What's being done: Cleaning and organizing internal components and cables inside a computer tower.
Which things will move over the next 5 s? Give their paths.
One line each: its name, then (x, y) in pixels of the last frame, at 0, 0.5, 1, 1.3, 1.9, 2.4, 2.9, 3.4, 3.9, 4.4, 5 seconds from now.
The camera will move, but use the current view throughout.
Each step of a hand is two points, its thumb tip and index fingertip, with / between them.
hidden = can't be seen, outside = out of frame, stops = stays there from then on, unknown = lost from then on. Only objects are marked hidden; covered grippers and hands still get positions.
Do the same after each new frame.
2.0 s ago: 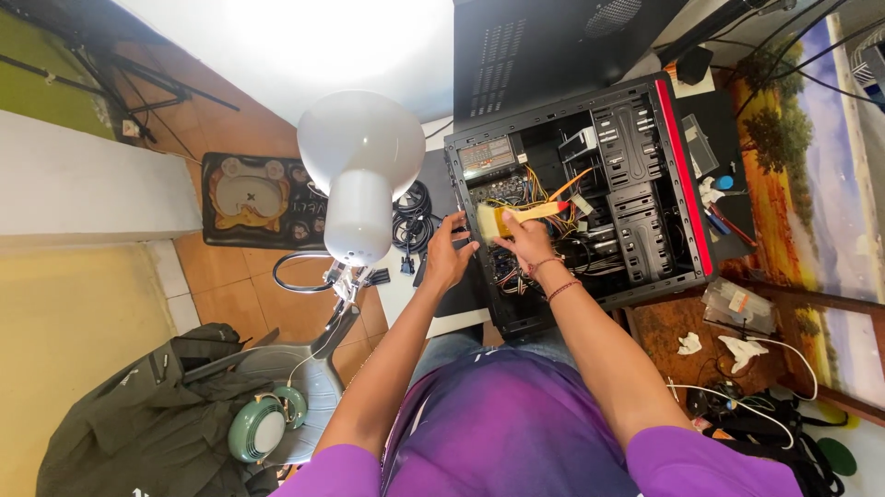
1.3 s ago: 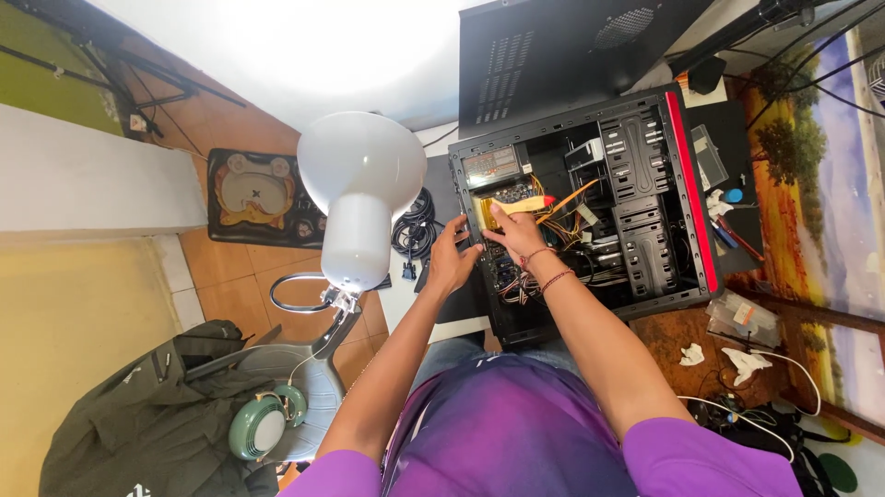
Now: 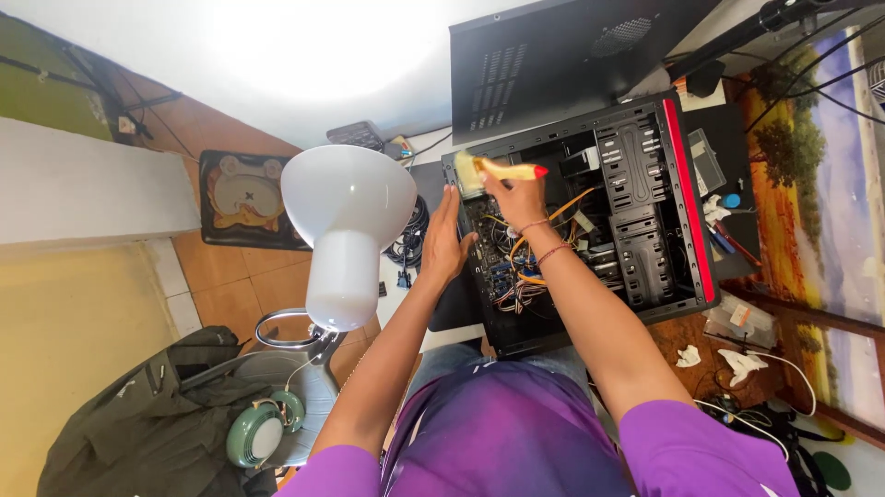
yellow paintbrush with red tip: (498, 171) (591, 139) (625, 165) (635, 200) (664, 240) (663, 250) (634, 284) (670, 294) (656, 323) (633, 336) (560, 367)
left hand: (472, 238)/(451, 186) (472, 239)/(465, 190) (478, 251)/(484, 196) (508, 262)/(521, 225) (522, 277)/(530, 252) (540, 279)/(549, 260) (570, 320)/(579, 295) (567, 326)/(576, 304) (561, 342)/(572, 323) (548, 346)/(556, 341) (533, 336)/(539, 333)
right hand: (482, 177)/(487, 162) (580, 135)/(592, 130) (616, 169)/(621, 156) (629, 202)/(632, 191) (653, 241)/(659, 226) (655, 254)/(657, 251) (639, 289)/(641, 278) (662, 303)/(660, 308) (653, 332)/(659, 322) (625, 346)/(631, 329) (571, 369)/(564, 353)

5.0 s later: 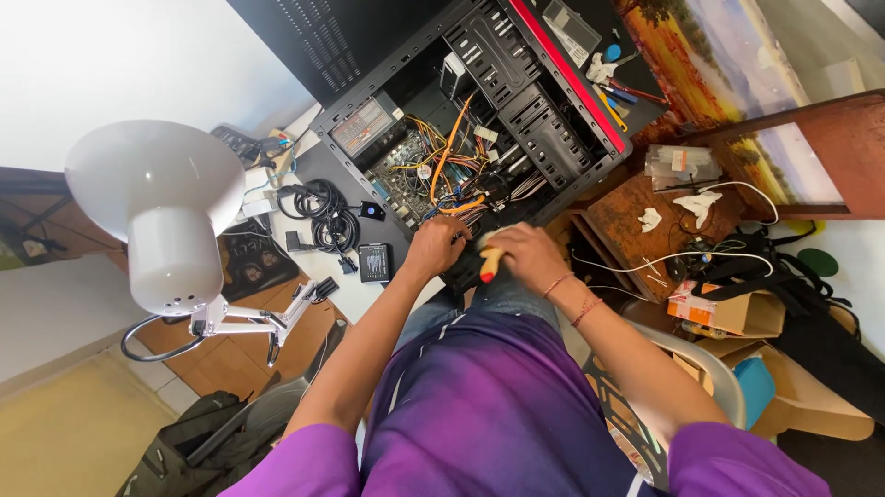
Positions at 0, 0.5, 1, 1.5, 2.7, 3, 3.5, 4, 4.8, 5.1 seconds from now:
yellow paintbrush with red tip: (491, 257) (463, 243) (545, 173) (587, 85) (490, 10) (505, 35) outside (575, 78) (586, 74) (586, 74)
left hand: (460, 242)/(465, 237) (456, 226)/(457, 218) (461, 207)/(465, 202) (495, 160)/(499, 156) (531, 123)/(526, 117) (530, 120)/(524, 112) (558, 98)/(549, 90) (580, 102)/(562, 92) (565, 110)/(557, 102) (547, 114)/(538, 106)
right hand: (502, 252)/(489, 242) (461, 262)/(467, 255) (535, 187)/(547, 189) (575, 100)/(593, 104) (492, 23)/(479, 17) (508, 44)/(493, 40) outside (581, 90)/(576, 81) (580, 32)/(593, 42) (560, 89)/(574, 90)

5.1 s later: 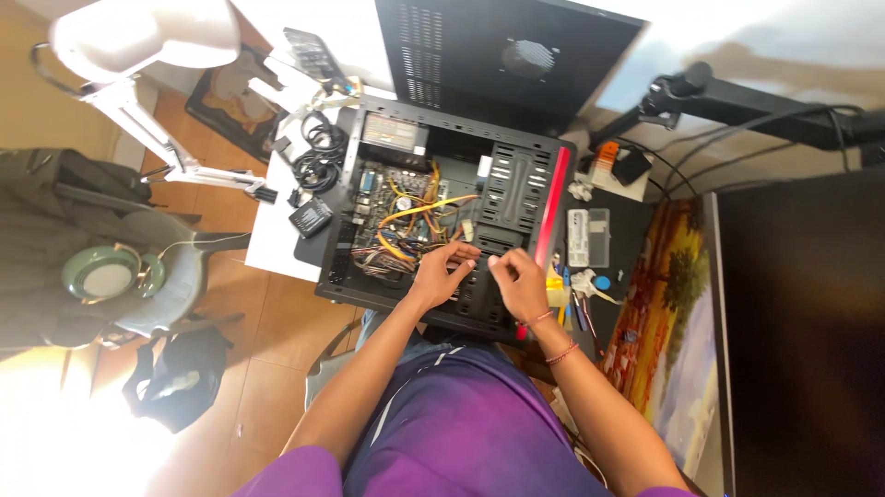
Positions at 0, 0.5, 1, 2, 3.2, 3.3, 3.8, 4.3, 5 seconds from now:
coiled black power cable: (322, 135) (322, 135) (322, 135) (322, 135) (322, 135) (322, 135) (324, 123) (292, 115) (265, 99)
left hand: (472, 262)/(475, 251) (375, 224)/(379, 216) (299, 166)/(304, 155) (327, 155)/(331, 128) (314, 145)/(308, 129) (314, 142)/(308, 126) (310, 138)/(308, 127) (287, 132)/(281, 127) (267, 140)/(261, 112)
right hand: (493, 259)/(501, 271) (386, 238)/(397, 250) (276, 174)/(278, 152) (284, 181)/(288, 153) (268, 169)/(274, 164) (271, 164)/(275, 161) (277, 161)/(280, 159) (282, 158)/(285, 157) (300, 126)/(310, 118)

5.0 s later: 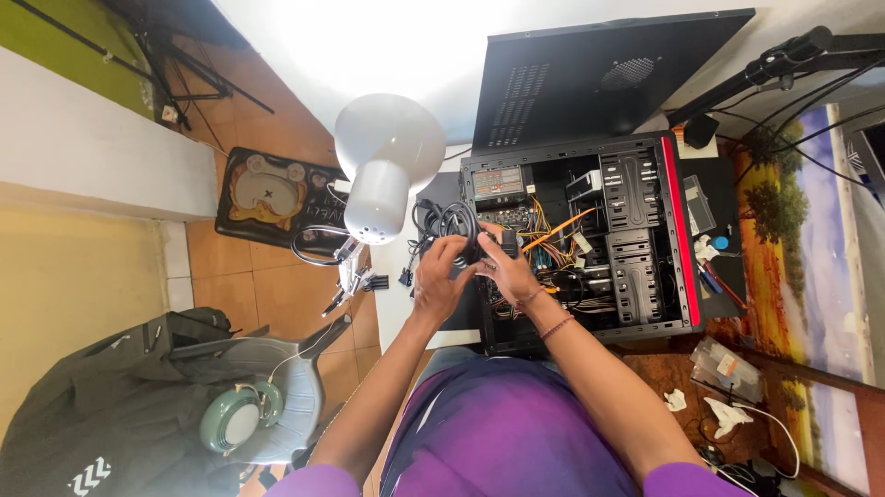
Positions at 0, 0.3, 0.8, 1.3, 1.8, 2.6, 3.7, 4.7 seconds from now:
coiled black power cable: (460, 231) (502, 240) (557, 250) (704, 274) outside outside outside outside
left hand: (478, 266)/(465, 244) (502, 278)/(488, 250) (526, 269)/(508, 256) (568, 267)/(560, 263) (693, 283)/(681, 280) (709, 288)/(712, 302) (708, 286)/(704, 273) (679, 296)/(668, 277)
right hand: (484, 240)/(474, 227) (519, 248)/(507, 229) (531, 276)/(528, 237) (591, 291)/(593, 258) (738, 288)/(732, 266) (743, 293)/(734, 261) (765, 297)/(760, 288) (739, 280)/(737, 270)

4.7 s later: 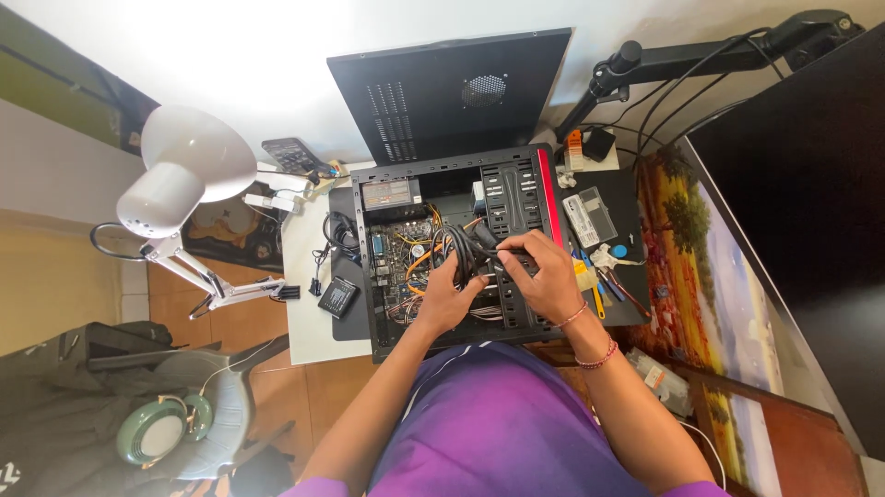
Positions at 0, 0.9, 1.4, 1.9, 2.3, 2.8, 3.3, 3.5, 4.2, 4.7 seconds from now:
coiled black power cable: (472, 250) (485, 247) (489, 240) (493, 235) (494, 234) (498, 232) (516, 234) (518, 233) (517, 246) (520, 254)
left hand: (484, 279)/(479, 262) (494, 270)/(482, 258) (485, 266)/(488, 257) (492, 245)/(496, 227) (498, 251)/(506, 220) (494, 239)/(504, 222) (473, 244)/(481, 224) (503, 265)/(495, 213) (448, 212)/(461, 233) (477, 210)/(472, 249)
right hand: (502, 257)/(503, 248) (499, 255)/(510, 228) (527, 238)/(523, 229) (513, 252)/(511, 222) (500, 274)/(510, 237) (528, 245)/(527, 234) (553, 231)/(541, 237) (550, 233)/(539, 240) (569, 226)/(555, 235) (540, 246)/(543, 229)

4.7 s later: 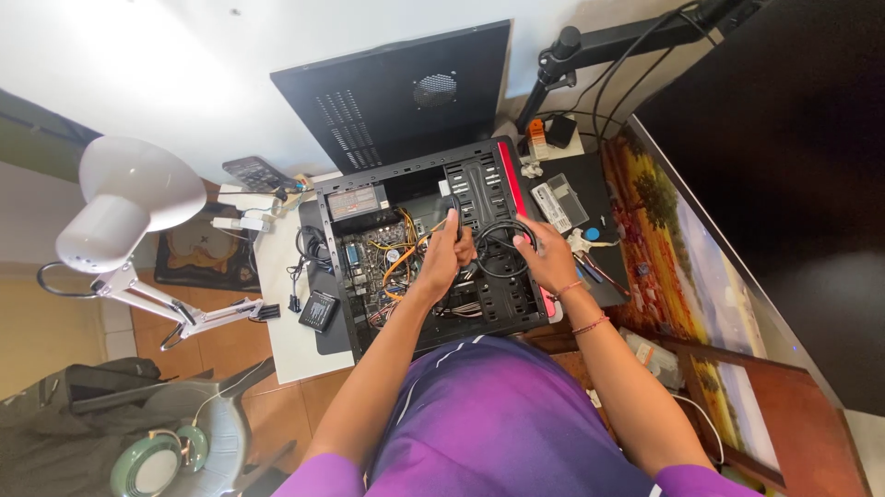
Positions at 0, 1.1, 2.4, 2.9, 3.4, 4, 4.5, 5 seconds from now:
coiled black power cable: (499, 248) (525, 236) (538, 221) (543, 218) (534, 221) (535, 221) (497, 227) (480, 239)
red-handled toothbrush: (608, 279) (608, 279) (608, 279) (607, 250) (597, 245) (602, 221) (578, 225) (560, 254)
left hand: (450, 211)/(451, 250) (526, 219)/(524, 210) (605, 228)/(593, 222) (604, 224)/(592, 219) (595, 220)/(584, 212) (586, 236)/(568, 219) (544, 252)/(529, 231) (514, 280)/(504, 253)
right hand: (518, 238)/(519, 221) (517, 257)/(519, 259) (616, 246)/(615, 244) (618, 239)/(618, 238) (609, 235)/(607, 231) (611, 210)/(601, 206) (563, 225)/(563, 221) (527, 258)/(532, 252)

